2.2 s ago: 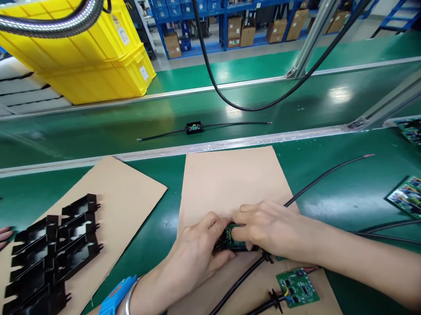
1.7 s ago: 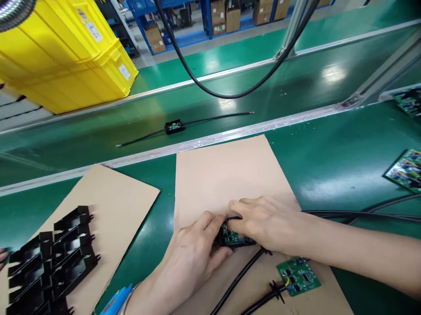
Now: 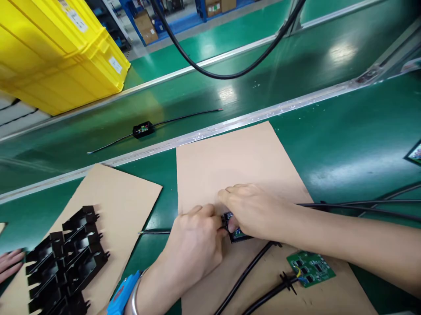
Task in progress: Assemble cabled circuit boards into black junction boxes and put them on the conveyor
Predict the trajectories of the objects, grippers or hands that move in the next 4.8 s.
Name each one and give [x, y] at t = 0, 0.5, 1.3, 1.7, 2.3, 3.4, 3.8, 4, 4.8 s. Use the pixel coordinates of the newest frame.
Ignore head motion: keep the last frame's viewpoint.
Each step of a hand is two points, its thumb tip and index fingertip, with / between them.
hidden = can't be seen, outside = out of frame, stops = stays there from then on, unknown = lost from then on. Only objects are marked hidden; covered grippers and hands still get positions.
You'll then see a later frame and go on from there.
black junction box: [237, 228] [245, 223] [247, 219] [247, 218] [246, 218] [249, 218] [245, 219] [242, 219] [245, 213]
cabled green circuit board: [237, 227] [245, 223] [249, 217] [247, 216] [244, 213] [249, 215] [245, 219] [242, 218] [245, 210]
left hand: [217, 230]/[220, 234] [227, 244]/[240, 237] [230, 238]/[248, 230] [232, 240]/[242, 233] [238, 240]/[246, 235] [237, 246]/[255, 219] [219, 226]/[225, 217] [220, 223]/[222, 225] [244, 247]/[259, 225]
right hand: [232, 217]/[226, 211] [251, 239]/[248, 215] [282, 207]/[276, 207] [278, 214]/[277, 226] [278, 213]/[274, 222] [272, 209]/[262, 213] [259, 209]/[254, 207] [251, 210]/[246, 205] [264, 222]/[253, 209]

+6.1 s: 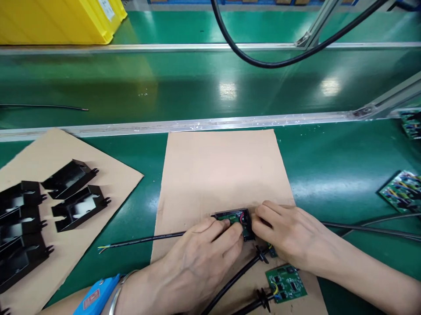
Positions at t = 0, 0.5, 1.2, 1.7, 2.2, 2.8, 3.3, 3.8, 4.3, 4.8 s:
black junction box: [234, 225] [237, 224] [249, 240] [233, 84] [209, 78] stops
cabled green circuit board: [234, 220] [250, 225] [282, 270] [224, 92] [209, 78] stops
cabled green circuit board: [271, 250] [271, 250] [271, 250] [271, 250] [272, 247] [273, 245] [278, 250] [256, 224] [244, 217] [236, 218]
black junction box: [80, 208] [80, 208] [80, 208] [81, 207] [83, 207] [125, 205] [257, 220] [259, 214] [245, 219] [238, 220]
black junction box: [69, 179] [69, 179] [69, 179] [65, 180] [60, 180] [129, 181] [242, 188] [237, 190] stops
left hand: [231, 258]/[241, 237] [229, 257]/[245, 242] [226, 249]/[235, 211] [208, 120]/[204, 92] [111, 208]/[113, 180] [116, 216]/[122, 182] [248, 231]/[255, 196] [257, 237]/[255, 237] [241, 237]/[236, 202] [233, 234]/[233, 205]
right hand: [271, 229]/[263, 238] [263, 223]/[254, 226] [283, 221]/[275, 214] [322, 110]/[312, 106] unknown

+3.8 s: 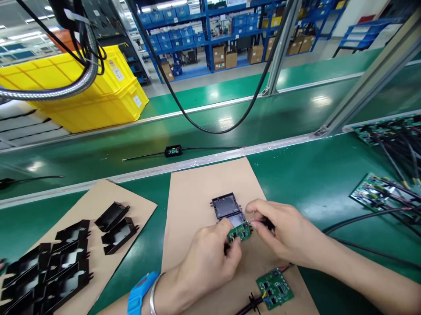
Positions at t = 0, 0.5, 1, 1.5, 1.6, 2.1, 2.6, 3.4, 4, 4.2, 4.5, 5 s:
cabled green circuit board: [240, 232] [234, 229] [228, 232] [228, 230] [227, 230] [230, 232] [232, 237] [235, 226] [234, 225] [231, 223] stops
black junction box: [236, 220] [231, 229] [227, 232] [228, 231] [228, 231] [230, 232] [233, 236] [234, 227] [233, 224] stops
left hand: [237, 239]/[237, 240] [231, 245]/[225, 217] [227, 247]/[224, 220] [212, 240]/[213, 236] [212, 233]/[215, 240] [208, 241]/[218, 241] [211, 232]/[214, 236] [223, 242]/[235, 240] [218, 248]/[234, 242] [216, 249]/[232, 243] [223, 251]/[233, 246] [222, 250]/[235, 243]
right hand: [257, 224]/[247, 221] [240, 224]/[239, 227] [236, 228]/[234, 227] [232, 228]/[238, 231] [233, 228]/[238, 233] [234, 232]/[237, 231] [222, 227]/[218, 218] [248, 245]/[235, 213] [260, 228]/[257, 237] [260, 225]/[261, 232] [255, 225]/[256, 232] [257, 223]/[250, 231]

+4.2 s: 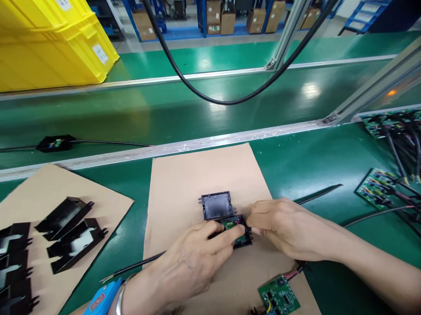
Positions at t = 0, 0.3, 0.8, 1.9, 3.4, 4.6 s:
cabled green circuit board: [235, 230] [235, 226] [238, 229] [241, 229] [157, 124] [157, 124]
cabled green circuit board: [278, 296] [278, 296] [278, 296] [278, 296] [278, 280] [225, 243]
black junction box: [236, 232] [235, 228] [238, 231] [243, 232] [157, 124] [157, 124]
black junction box: [217, 206] [217, 206] [217, 206] [217, 206] [236, 253] [225, 247]
left hand: [211, 256]/[230, 247] [220, 259]/[232, 250] [218, 258]/[234, 247] [220, 258]/[246, 235] outside/[248, 241] [218, 269]/[219, 234]
right hand: [266, 228]/[270, 239] [260, 228]/[261, 237] [262, 225]/[252, 234] [258, 231]/[254, 238] [285, 289]/[276, 289] [232, 244]/[235, 248]

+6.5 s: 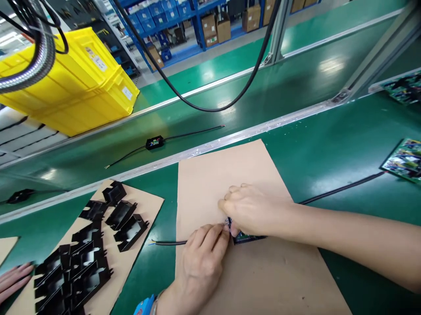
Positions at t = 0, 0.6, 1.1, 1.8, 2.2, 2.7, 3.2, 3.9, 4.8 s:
cabled green circuit board: [242, 233] [247, 229] [247, 221] [243, 218] [247, 222] [246, 223] [247, 222] [246, 221] [245, 219]
black junction box: [243, 233] [247, 229] [248, 224] [245, 222] [248, 223] stops
left hand: [217, 239]/[229, 230] [228, 244]/[239, 234] [238, 241]/[249, 234] [236, 244]/[247, 240] [235, 245]/[246, 242] [234, 245]/[247, 239] [235, 248]/[249, 241] [235, 251]/[252, 240] [246, 242]/[254, 236]
right hand: [233, 224]/[230, 217] [260, 249]/[246, 210] [276, 213]/[269, 219] [266, 214]/[276, 226] [270, 219]/[272, 227] [273, 216]/[268, 224] [268, 220]/[263, 222] [270, 222]/[264, 224] [265, 222]/[255, 217]

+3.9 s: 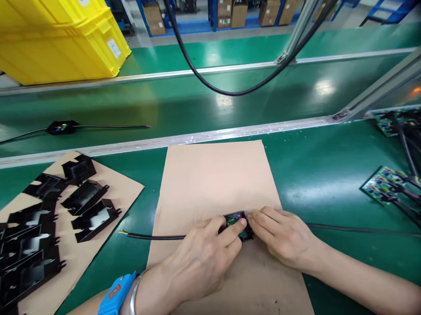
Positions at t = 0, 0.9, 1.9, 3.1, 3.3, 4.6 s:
cabled green circuit board: [237, 226] [236, 224] [239, 229] [201, 166] [191, 111] [191, 111]
black junction box: [237, 227] [237, 226] [236, 228] [201, 167] [191, 111] [191, 111]
black junction box: [95, 220] [95, 220] [95, 220] [95, 220] [95, 220] [232, 208]
left hand: [217, 254]/[236, 243] [231, 246]/[239, 240] [215, 248]/[226, 209] [190, 183]/[190, 154] [190, 130]/[185, 105] [254, 211]/[253, 201]
right hand: [258, 228]/[249, 228] [252, 227]/[243, 221] [263, 227]/[254, 226] [284, 162]/[277, 160] [264, 106]/[266, 104] [377, 201]/[410, 173]

